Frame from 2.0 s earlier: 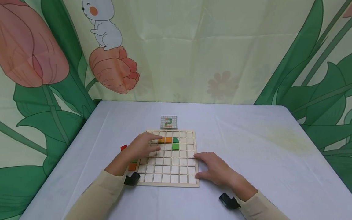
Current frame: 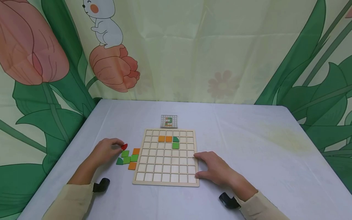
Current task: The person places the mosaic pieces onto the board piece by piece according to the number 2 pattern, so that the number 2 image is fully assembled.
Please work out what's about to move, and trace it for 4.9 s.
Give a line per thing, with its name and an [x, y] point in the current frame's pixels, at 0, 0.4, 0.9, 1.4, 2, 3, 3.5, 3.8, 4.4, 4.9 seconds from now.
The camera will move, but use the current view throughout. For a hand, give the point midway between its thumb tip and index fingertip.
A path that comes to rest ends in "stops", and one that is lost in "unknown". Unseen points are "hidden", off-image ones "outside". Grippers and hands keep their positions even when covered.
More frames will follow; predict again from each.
red quarter-circle tile: [124, 147] [126, 146] [126, 144] [134, 142] [151, 146] [166, 151] [172, 153] [173, 154] [174, 153] [175, 152]
left hand: [125, 149] [126, 147] [126, 147] [135, 144] [152, 148] [168, 152] [174, 154] [176, 155] stops

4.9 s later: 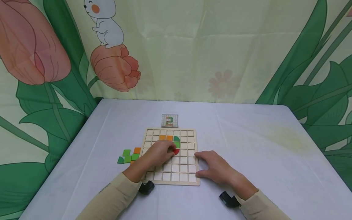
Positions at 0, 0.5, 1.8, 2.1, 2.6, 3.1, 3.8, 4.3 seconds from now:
left hand: [178, 153] [178, 153] [152, 141] [140, 141] [137, 146] [137, 150] [137, 150] [143, 147]

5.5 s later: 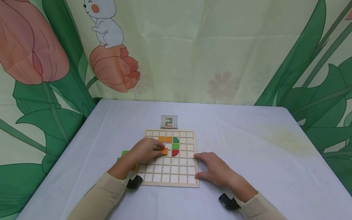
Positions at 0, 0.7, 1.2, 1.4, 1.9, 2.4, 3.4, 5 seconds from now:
left hand: [166, 153] [168, 153] [170, 153] [170, 154] [170, 153] [172, 153] [154, 147] [126, 153]

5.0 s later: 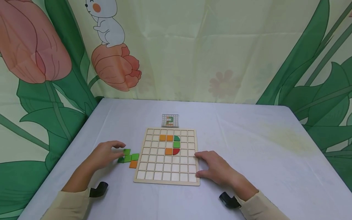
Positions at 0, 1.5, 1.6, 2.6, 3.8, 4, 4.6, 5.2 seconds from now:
dark green quarter-circle tile: [121, 160] [120, 153] [120, 153] [121, 148] [146, 149] [150, 149] [158, 150] [159, 151]
left hand: [127, 152] [121, 154] [121, 154] [123, 151] [150, 151] [153, 151] [161, 153] [163, 153]

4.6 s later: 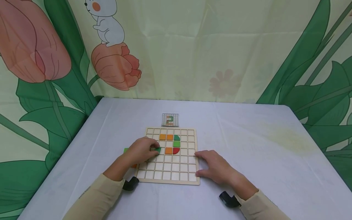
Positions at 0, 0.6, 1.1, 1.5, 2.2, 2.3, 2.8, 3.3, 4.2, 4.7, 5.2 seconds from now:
left hand: [161, 153] [163, 153] [164, 153] [164, 152] [165, 154] [165, 154] [163, 151] [154, 149] [136, 153] [129, 151] [128, 152]

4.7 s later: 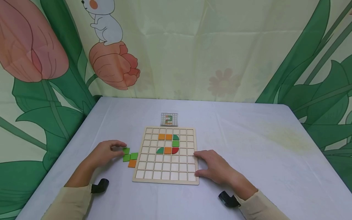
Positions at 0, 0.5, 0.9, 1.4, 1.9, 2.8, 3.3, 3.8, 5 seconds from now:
light green square tile: [126, 150] [126, 150] [125, 150] [126, 148] [133, 147] [146, 151] [152, 156] [155, 157] [160, 157]
left hand: [127, 151] [127, 152] [126, 151] [126, 149] [134, 147] [147, 153] [152, 157] [156, 157] [161, 159]

